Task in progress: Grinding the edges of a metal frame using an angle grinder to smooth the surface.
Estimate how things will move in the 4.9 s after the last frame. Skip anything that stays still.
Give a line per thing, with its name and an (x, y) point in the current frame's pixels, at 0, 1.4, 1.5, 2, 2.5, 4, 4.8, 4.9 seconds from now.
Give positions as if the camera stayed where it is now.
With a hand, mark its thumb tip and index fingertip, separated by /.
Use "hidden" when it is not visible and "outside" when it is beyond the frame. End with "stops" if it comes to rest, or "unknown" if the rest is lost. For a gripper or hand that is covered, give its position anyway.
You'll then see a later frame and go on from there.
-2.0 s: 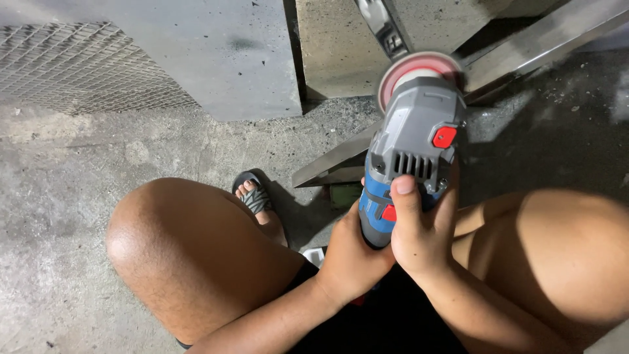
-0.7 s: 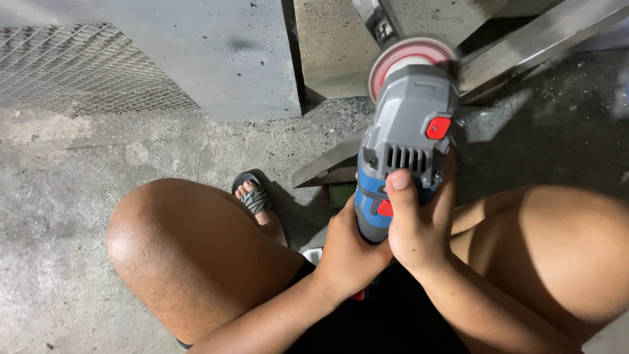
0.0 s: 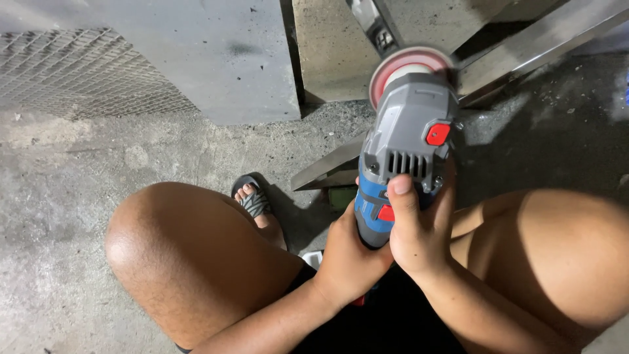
right hand: (399, 181)/(423, 134) (396, 178)/(412, 137) (397, 180)/(417, 134) (398, 180)/(415, 135) (396, 178)/(407, 134) (401, 177)/(407, 141) (398, 176)/(404, 135) (398, 174)/(397, 142)

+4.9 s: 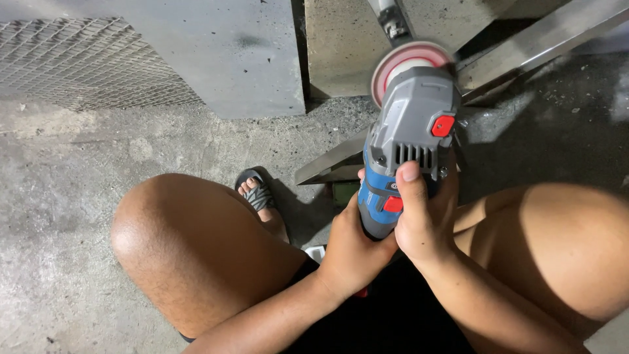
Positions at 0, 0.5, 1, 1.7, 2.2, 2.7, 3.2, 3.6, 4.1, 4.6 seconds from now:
right hand: (405, 165)/(404, 136) (406, 168)/(414, 134) (404, 169)/(412, 130) (399, 169)/(412, 131) (399, 169)/(415, 131) (397, 167)/(417, 131) (397, 168)/(420, 132) (396, 169)/(421, 133) (392, 165)/(421, 130) (395, 169)/(425, 134)

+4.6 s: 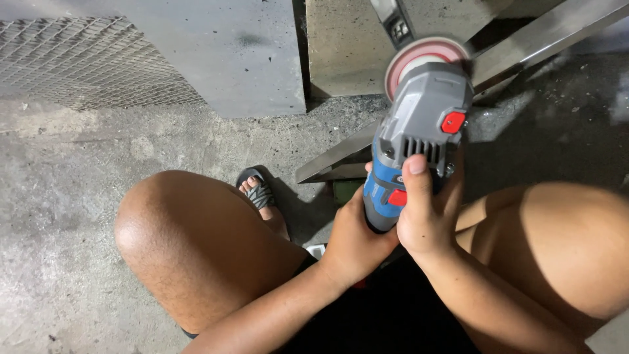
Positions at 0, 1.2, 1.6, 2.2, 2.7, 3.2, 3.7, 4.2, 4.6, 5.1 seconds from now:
blue and gray angle grinder: (418, 138) (422, 155) (419, 149) (418, 152) (423, 156) (422, 150) (417, 150) (420, 158) (418, 156) (418, 148)
left hand: (409, 223)/(386, 194) (409, 235)/(389, 210) (409, 230)/(388, 206) (410, 235)/(389, 207) (414, 240)/(393, 213) (414, 233)/(392, 208) (412, 233)/(390, 206) (412, 239)/(388, 214) (412, 238)/(389, 214) (410, 231)/(388, 206)
right hand: (393, 167)/(424, 133) (388, 175)/(422, 146) (386, 173)/(423, 143) (385, 174)/(425, 147) (387, 177)/(428, 150) (386, 175)/(429, 148) (385, 176)/(430, 150) (382, 179)/(430, 155) (379, 177)/(428, 153) (380, 173)/(431, 151)

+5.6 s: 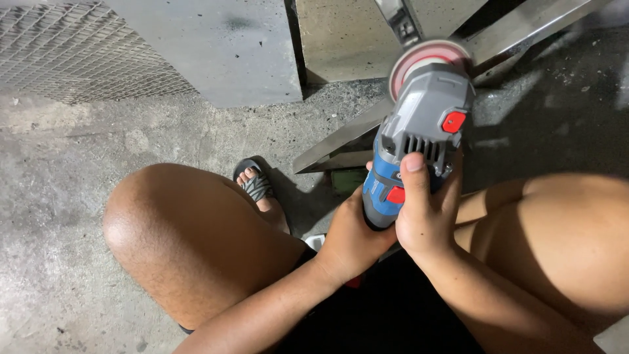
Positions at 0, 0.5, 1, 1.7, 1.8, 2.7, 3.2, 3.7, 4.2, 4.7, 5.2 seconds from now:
blue and gray angle grinder: (419, 136) (432, 146) (427, 144) (420, 138) (419, 136) (421, 134) (427, 140) (412, 134) (418, 137) (436, 162) (430, 151)
left hand: (411, 223)/(387, 195) (408, 236)/(385, 207) (400, 225)/(379, 201) (395, 220)/(375, 202) (396, 218)/(374, 199) (398, 217)/(376, 196) (404, 222)/(379, 199) (399, 215)/(377, 196) (400, 225)/(377, 202) (418, 248)/(406, 204) (431, 253)/(424, 201)
right hand: (376, 162)/(432, 138) (370, 171)/(429, 151) (371, 165)/(429, 145) (362, 166)/(421, 135) (366, 163)/(425, 131) (359, 161)/(403, 139) (367, 158)/(411, 140) (356, 160)/(402, 135) (366, 168)/(415, 138) (432, 184)/(460, 153) (429, 178)/(460, 137)

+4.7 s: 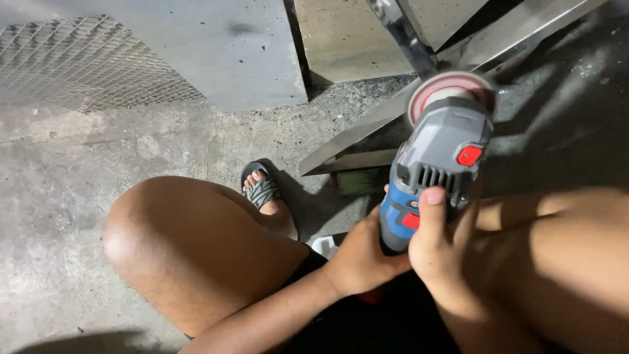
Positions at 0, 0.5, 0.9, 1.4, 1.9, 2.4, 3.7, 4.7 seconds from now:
blue and gray angle grinder: (436, 167) (430, 156) (420, 158) (419, 153) (416, 148) (418, 144) (438, 158) (427, 149)
left hand: (420, 255)/(408, 209) (433, 260)/(426, 207) (427, 259)/(421, 209) (427, 256)/(419, 209) (425, 249)/(419, 203) (424, 248)/(417, 203) (432, 252)/(406, 212) (417, 231)/(393, 206)
right hand: (431, 191)/(461, 158) (428, 185)/(460, 142) (422, 183)/(447, 140) (424, 176)/(444, 136) (423, 173)/(448, 130) (426, 168)/(445, 120) (433, 184)/(454, 147) (419, 169)/(439, 137)

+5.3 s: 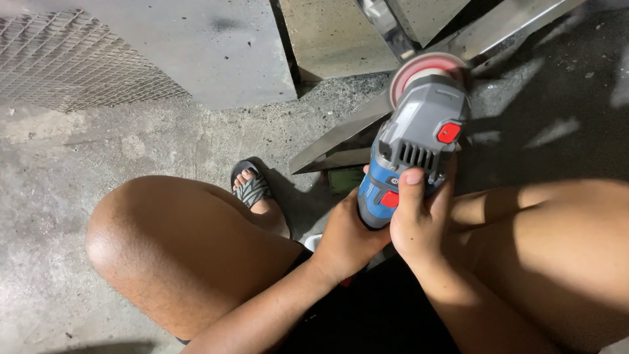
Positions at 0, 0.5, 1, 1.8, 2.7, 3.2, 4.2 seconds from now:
blue and gray angle grinder: (416, 144) (417, 146) (414, 142) (418, 145) (406, 138) (405, 136) (422, 144)
left hand: (405, 226)/(382, 201) (410, 230)/(385, 207) (407, 226)/(382, 200) (408, 230)/(386, 205) (400, 224)/(376, 198) (394, 224)/(372, 198) (388, 236)/(362, 201)
right hand: (413, 163)/(430, 132) (418, 165)/(432, 135) (414, 159)/(428, 130) (421, 161)/(431, 133) (416, 157)/(424, 131) (413, 156)/(420, 131) (422, 157)/(402, 140)

